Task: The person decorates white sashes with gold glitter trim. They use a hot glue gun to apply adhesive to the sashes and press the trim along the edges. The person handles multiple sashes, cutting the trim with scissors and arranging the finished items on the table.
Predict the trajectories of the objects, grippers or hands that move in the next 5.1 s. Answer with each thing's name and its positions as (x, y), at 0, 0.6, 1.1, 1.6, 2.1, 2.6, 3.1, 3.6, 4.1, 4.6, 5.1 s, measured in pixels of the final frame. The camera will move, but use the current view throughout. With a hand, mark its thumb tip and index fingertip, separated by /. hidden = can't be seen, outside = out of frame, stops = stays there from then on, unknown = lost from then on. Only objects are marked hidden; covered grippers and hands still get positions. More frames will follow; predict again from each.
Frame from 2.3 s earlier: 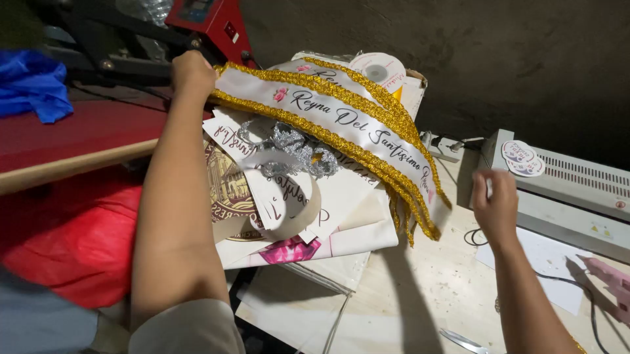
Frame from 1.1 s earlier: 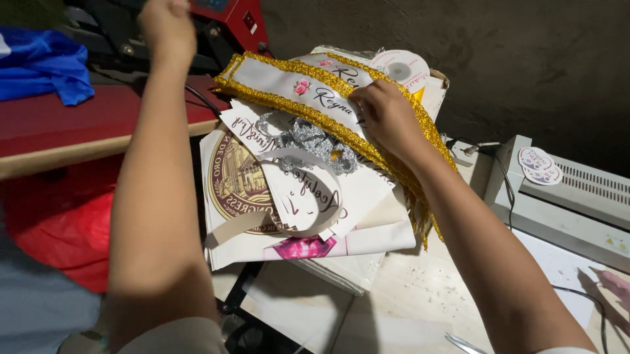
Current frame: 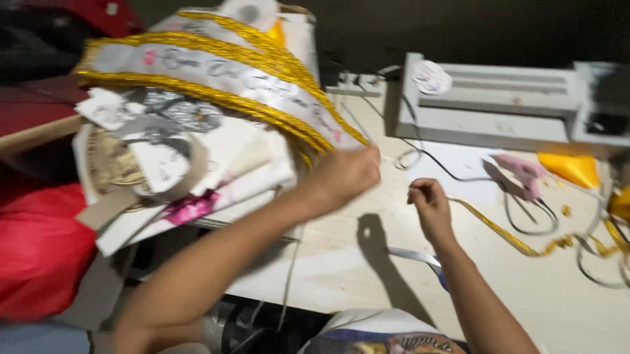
white gold-trimmed sash reading Reyna Del Santisimo Rosario: (228, 72) (228, 72) (228, 72) (228, 72) (227, 93) (262, 90) (400, 188) (450, 216) (456, 233) (454, 249) (429, 269)
left hand: (379, 169)/(371, 165) (461, 266)/(457, 262) (420, 244)/(418, 240) (322, 235)/(320, 230) (292, 233)/(292, 231) (280, 207)/(279, 194) (364, 185)/(373, 169) (459, 230)/(467, 226) (466, 243)/(477, 231) (446, 243)/(455, 249) (407, 243)/(417, 229)
right hand: (413, 188)/(413, 185) (476, 267)/(474, 261) (432, 225)/(429, 216) (240, 107)/(231, 102) (195, 77)/(195, 70) (223, 62)/(222, 61) (414, 170)/(413, 159) (475, 207)/(482, 203) (479, 216)/(477, 210) (517, 224)/(506, 225) (464, 265)/(455, 250)

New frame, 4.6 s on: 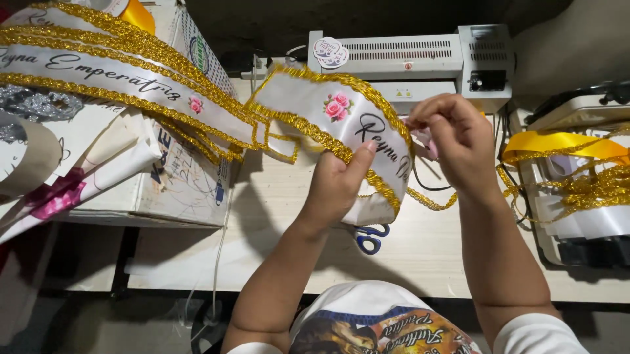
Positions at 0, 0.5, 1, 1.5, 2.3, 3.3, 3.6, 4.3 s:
white gold-trimmed sash reading Reyna Del Santisimo Rosario: (392, 162) (376, 190) (382, 208) (378, 226) stops
pink hot glue gun: (431, 146) (431, 146) (431, 146) (431, 146) (406, 124) (426, 161) (431, 160) (442, 165)
left hand: (373, 147)/(384, 153) (346, 162)/(353, 148) (366, 180)/(368, 169) (363, 193)/(363, 181) (357, 196)/(356, 184) (355, 194)/(354, 185) (363, 193)/(362, 182) (369, 206)/(374, 190)
right hand: (430, 113)/(422, 116) (397, 169)/(389, 159) (388, 184)/(390, 173) (375, 189)/(373, 186) (402, 149)/(415, 136) (417, 209)/(419, 192) (423, 208)/(424, 188) (433, 212)/(432, 195)

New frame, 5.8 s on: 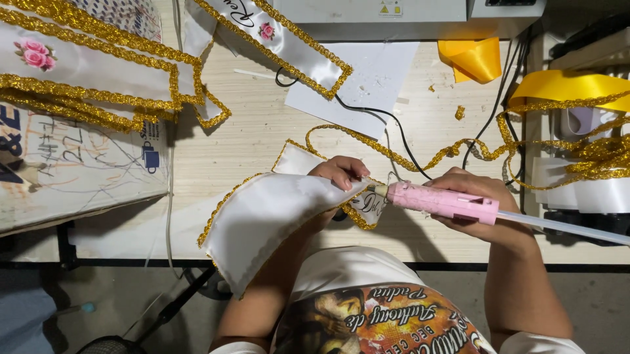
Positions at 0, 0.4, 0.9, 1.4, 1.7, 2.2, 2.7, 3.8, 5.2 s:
white gold-trimmed sash reading Reyna Del Santisimo Rosario: (340, 195) (340, 195) (339, 194) (352, 194) (360, 186) (356, 184) (359, 184) (360, 188) (358, 181)
pink hot glue gun: (441, 203) (439, 199) (438, 199) (433, 195) (452, 122) (425, 71) stops
left hand: (352, 195)/(345, 187) (349, 195)/(346, 187) (351, 195)/(344, 186) (352, 184)/(342, 177) (336, 159)/(334, 151) (327, 160)/(327, 150) (337, 161)/(334, 147) (339, 167)/(334, 154) (330, 169)/(330, 156)
right hand: (431, 217)/(429, 188) (430, 214)/(429, 188) (427, 214)/(428, 187) (428, 209)/(431, 182) (435, 137)/(439, 115) (418, 91)/(426, 81) (390, 155)/(379, 146) (384, 153)/(372, 148) (367, 176)/(371, 168)

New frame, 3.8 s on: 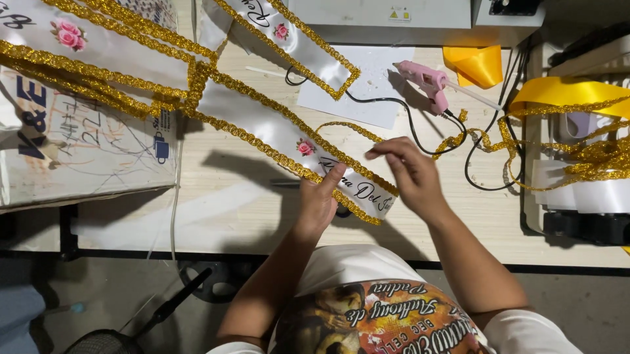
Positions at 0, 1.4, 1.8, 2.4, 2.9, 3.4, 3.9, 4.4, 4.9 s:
white gold-trimmed sash reading Reyna Del Santisimo Rosario: (360, 190) (360, 183) (363, 159) (368, 154) (366, 166) (364, 168) (365, 173) (367, 178) (366, 190)
left hand: (341, 168)/(336, 156) (332, 169)/(332, 157) (349, 183)/(344, 160) (353, 177)/(358, 165) (353, 193)/(363, 176) (350, 195)/(363, 184) (348, 200)/(362, 174) (346, 199)/(361, 165) (347, 196)/(359, 160)
right hand: (387, 155)/(375, 149) (369, 178)/(373, 170) (378, 181)/(381, 172) (384, 179)/(377, 165) (381, 187)/(376, 173) (380, 189)/(376, 178) (376, 193)/(374, 182) stops

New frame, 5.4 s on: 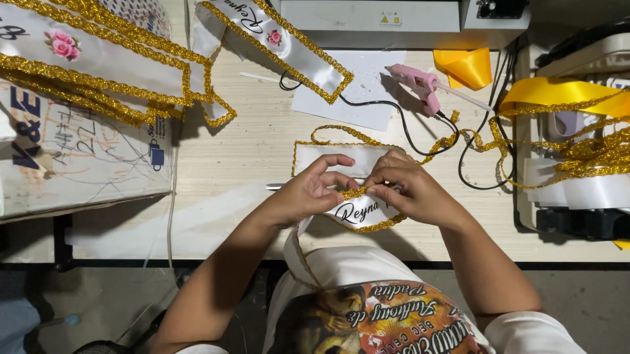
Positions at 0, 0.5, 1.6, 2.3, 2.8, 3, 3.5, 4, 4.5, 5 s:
white gold-trimmed sash reading Reyna Del Santisimo Rosario: (369, 205) (369, 206) (367, 201) (366, 202) (363, 199) (359, 174) (360, 146) (361, 147) (367, 149) (367, 150)
left hand: (343, 201)/(353, 163) (343, 202)/(354, 168) (339, 197)/(350, 153) (336, 191)/(341, 141) (335, 190)/(336, 136) (329, 165)/(326, 121) (340, 124)/(333, 93) (340, 118)/(343, 98) (354, 137)/(358, 130) (352, 135)/(358, 128)
right hand: (369, 195)/(368, 189) (368, 195)/(368, 190) (368, 197)/(369, 192) (369, 195)/(370, 188) (366, 188)/(368, 183) (369, 162)/(371, 161) (366, 125)/(374, 131) stops

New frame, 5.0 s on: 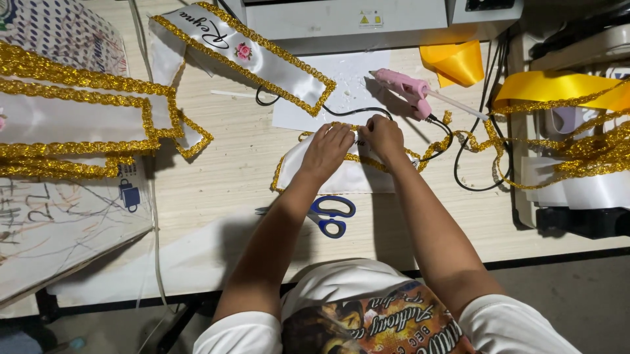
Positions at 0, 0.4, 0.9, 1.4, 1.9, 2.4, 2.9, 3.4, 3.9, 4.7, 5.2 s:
white gold-trimmed sash reading Reyna Del Santisimo Rosario: (360, 155) (361, 155) (359, 153) (359, 154) (375, 167) (364, 175) (379, 165) (361, 169) (345, 206) (356, 235) (296, 259)
left hand: (344, 142)/(349, 134) (344, 141)/(350, 132) (340, 135)/(349, 126) (340, 134)/(349, 127) (356, 148)/(363, 117) (358, 167)/(358, 118) (352, 170)/(354, 119) (341, 193)/(346, 147) (337, 212)/(347, 186) (312, 231)/(315, 158) (277, 255)/(288, 169)
right hand: (359, 128)/(369, 130) (361, 128)/(370, 129) (362, 128)/(372, 129) (361, 132)/(370, 132) (382, 144)/(376, 145) (372, 167)/(379, 158) (419, 127)/(415, 138) (399, 144)/(392, 151) (347, 192)/(347, 184) (455, 183)/(444, 183) (307, 218)/(310, 214)

